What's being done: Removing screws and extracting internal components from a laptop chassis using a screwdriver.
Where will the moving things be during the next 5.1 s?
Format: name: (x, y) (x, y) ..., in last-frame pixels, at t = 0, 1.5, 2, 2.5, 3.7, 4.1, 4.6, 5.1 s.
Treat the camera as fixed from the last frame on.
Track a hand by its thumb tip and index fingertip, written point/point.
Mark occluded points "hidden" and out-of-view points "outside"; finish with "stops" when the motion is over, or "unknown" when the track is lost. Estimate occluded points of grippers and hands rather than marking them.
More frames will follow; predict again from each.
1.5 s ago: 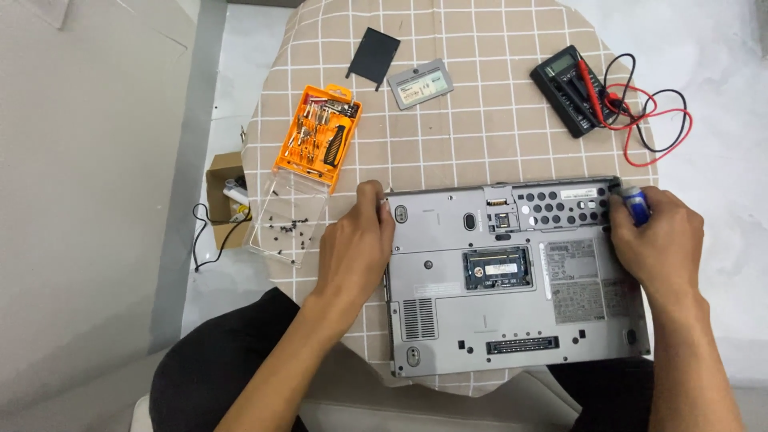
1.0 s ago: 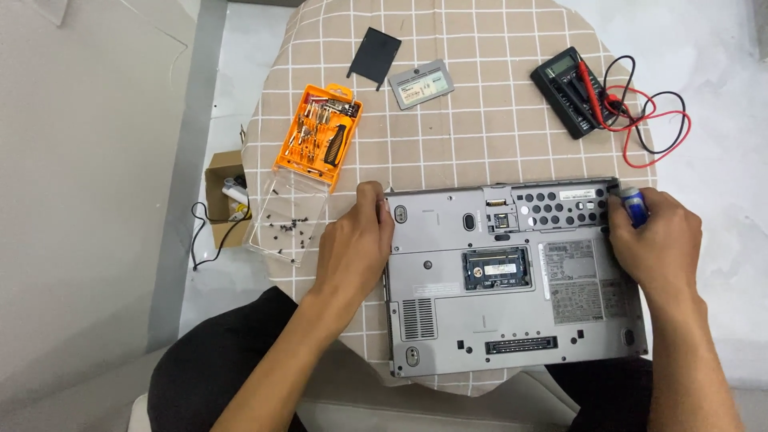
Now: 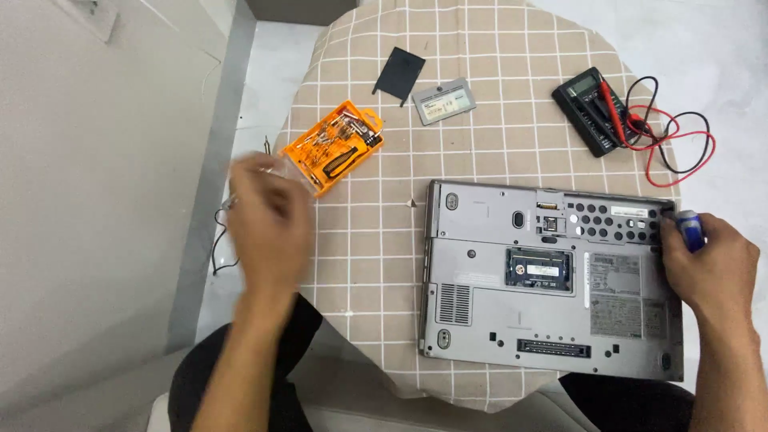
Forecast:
gray laptop: (550, 278) (537, 280) (535, 281) (534, 283) (552, 297) stops
blue-handled screwdriver: (688, 228) (668, 223) (668, 222) (665, 223) (677, 221) stops
orange screwdriver bit case with clear lid: (314, 162) (352, 148) stops
left hand: (274, 181)/(268, 165) (309, 200)/(307, 183) (369, 170)/(330, 129) (419, 223)/(409, 215) (433, 248)/(423, 258) stops
right hand: (663, 220)/(674, 240) (650, 219)/(663, 237) (649, 218)/(663, 241) (648, 217)/(661, 238) (657, 215)/(673, 229) (656, 217)/(667, 226) (654, 216)/(667, 230) (656, 217)/(669, 233)

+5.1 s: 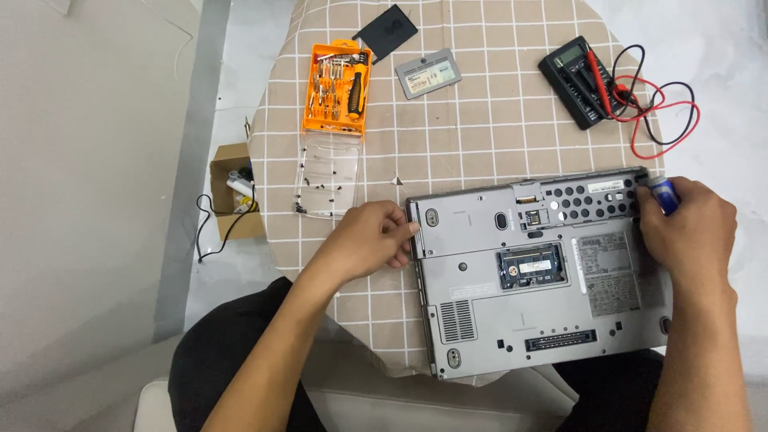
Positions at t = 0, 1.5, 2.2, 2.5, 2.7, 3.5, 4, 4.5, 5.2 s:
gray laptop: (540, 271) (531, 272) (525, 273) (525, 274) (525, 276) (523, 262) (506, 246) (535, 257) (526, 263)
blue-handled screwdriver: (664, 194) (659, 197) (649, 198) (650, 198) (649, 198) (654, 191) (678, 213) (677, 300) outside
left hand: (418, 226)/(409, 238) (414, 232)/(397, 240) (410, 236)/(395, 242) (408, 237)/(394, 243) (410, 237)/(391, 245) (432, 206)/(399, 204) (429, 179)/(400, 176) (593, 287)/(587, 227) (584, 366)/(656, 309)
right hand: (643, 189)/(656, 206) (636, 193)/(650, 216) (631, 194)/(643, 205) (633, 195)/(648, 214) (632, 194)/(643, 207) (633, 189)/(644, 205) (643, 214)/(640, 208) (641, 297)/(647, 270) outside

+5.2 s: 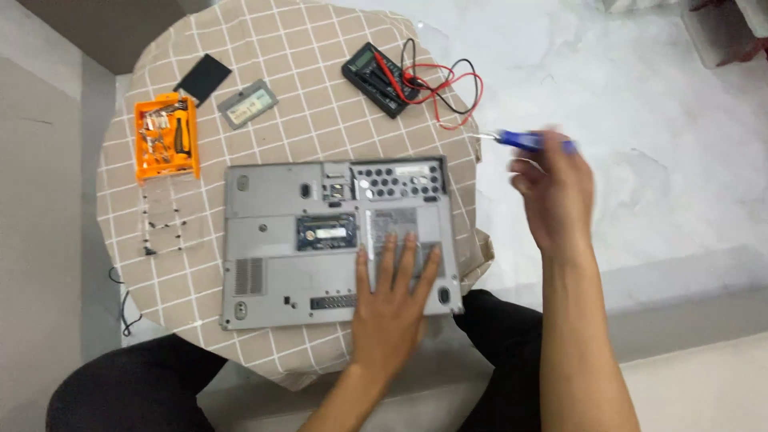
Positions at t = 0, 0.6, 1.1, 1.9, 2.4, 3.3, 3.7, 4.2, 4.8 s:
gray laptop: (340, 242) (297, 308) outside outside outside outside outside (307, 346) (298, 337)
blue-handled screwdriver: (514, 139) (408, 165) (398, 168) stops
silver optical drive: hidden hidden hidden hidden hidden hidden (375, 360) (294, 395) (281, 398)
left hand: (428, 321)/(439, 251) (387, 408)/(400, 381) outside outside outside outside outside outside outside/(300, 417)
right hand: (546, 138)/(533, 144) (421, 175)/(425, 158) outside outside outside unknown

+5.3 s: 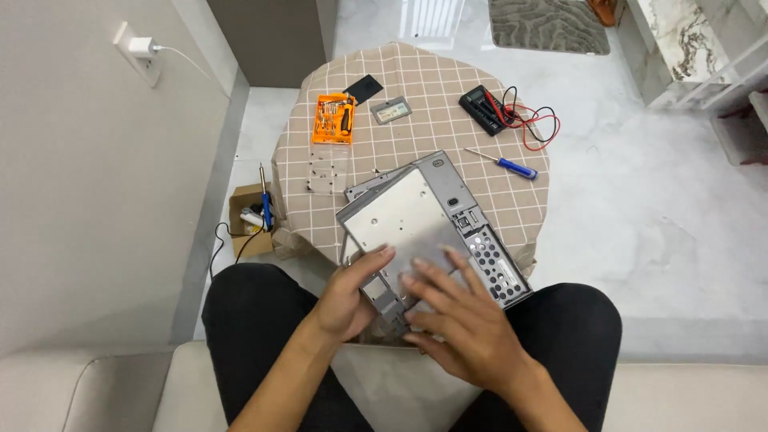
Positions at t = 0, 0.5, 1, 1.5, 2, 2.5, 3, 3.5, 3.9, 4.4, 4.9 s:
blue-handled screwdriver: (502, 162) (502, 162) hidden hidden hidden hidden hidden (495, 153) (514, 111) (434, 137) (435, 140)
silver optical drive: (402, 240) (414, 229) (428, 163) (430, 154) (434, 160) (443, 147) (447, 140) (423, 129) (414, 112) (405, 102) (397, 92)
left hand: (386, 253)/(399, 248) (390, 237)/(402, 231) (410, 121)/(407, 144) (401, 85)/(417, 116) (386, 113)/(412, 136) (389, 120)/(423, 129) (406, 140)/(426, 120) (385, 138)/(402, 114) (393, 142)/(397, 110) (385, 137)/(387, 105) (382, 130)/(382, 97)
right hand: (407, 330)/(409, 319) (456, 220)/(464, 175) (464, 143)/(461, 135) (465, 136)/(458, 131) (469, 132)/(463, 122) (484, 125)/(480, 118) (489, 122)/(483, 117) (507, 158)/(508, 138) (511, 126)/(507, 110) (440, 146)/(427, 133) (443, 147)/(428, 140)

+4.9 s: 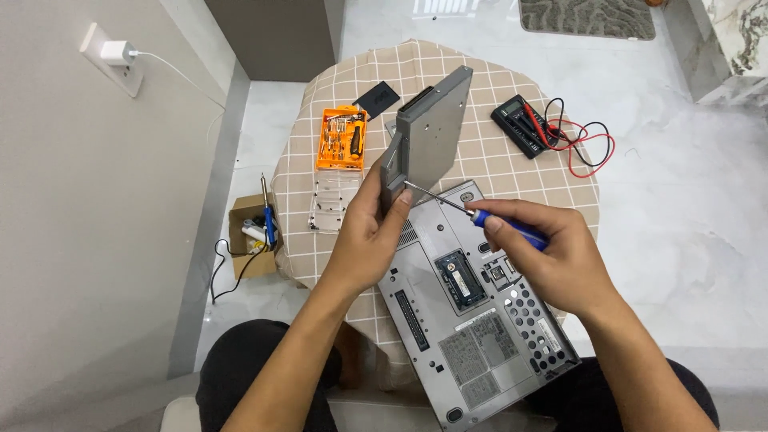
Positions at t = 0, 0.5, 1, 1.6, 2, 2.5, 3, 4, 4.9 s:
blue-handled screwdriver: (480, 217) (477, 221) (480, 225) (476, 226) (476, 227) (475, 235) (478, 231) (480, 236) (475, 240)
silver optical drive: (426, 142) (421, 142) (428, 148) (427, 148) (425, 148) (429, 149) (430, 159) (434, 167) (431, 175)
left hand: (405, 194)/(405, 146) (405, 194)/(403, 142) (412, 197)/(408, 150) (412, 198)/(406, 152) (411, 199)/(404, 153) (412, 203)/(408, 156) (417, 204)/(411, 160) (418, 209)/(417, 169) (417, 212)/(418, 177)
right hand: (489, 222)/(467, 208) (477, 230)/(464, 211) (471, 241)/(481, 203) (480, 228)/(486, 229) (477, 233)/(482, 229) (481, 222)/(469, 260) (475, 236)/(485, 232) (478, 238)/(477, 239) (464, 243)/(479, 237)

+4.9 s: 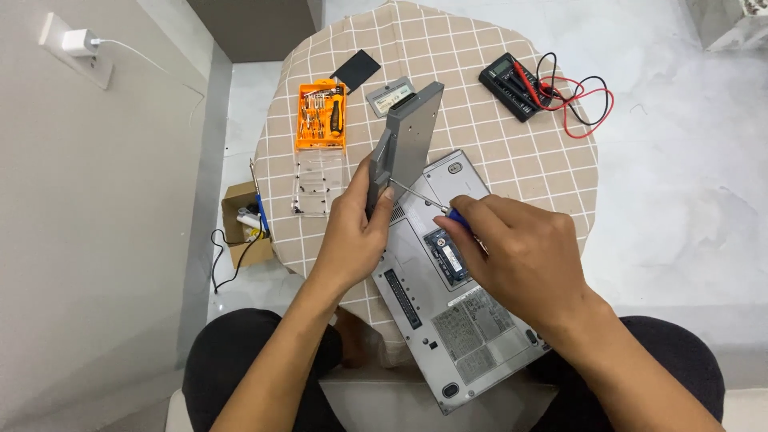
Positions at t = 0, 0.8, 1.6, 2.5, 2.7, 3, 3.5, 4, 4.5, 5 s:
blue-handled screwdriver: (454, 214) (466, 205) (488, 205) (484, 212) (477, 214) (469, 217) (458, 226) (456, 223) (454, 224) (553, 128)
silver optical drive: (406, 146) (409, 147) (424, 151) (413, 141) (406, 136) (398, 132) (399, 133) (402, 133) (402, 138) (400, 149)
left hand: (392, 187)/(392, 150) (390, 190)/(389, 143) (386, 207)/(391, 152) (388, 201)/(392, 162) (386, 196)/(381, 146) (386, 194)/(378, 145) (385, 192)/(377, 142) (385, 194)/(380, 148) (383, 193)/(379, 151) (368, 178)/(366, 142)
right hand: (441, 217)/(458, 210) (475, 211)/(468, 200) (494, 220)/(497, 198) (487, 225)/(488, 202) (482, 230)/(482, 208) (473, 231)/(473, 210) (469, 234)/(471, 226) (461, 235)/(468, 225) (478, 239)/(451, 232) (554, 134)/(547, 124)

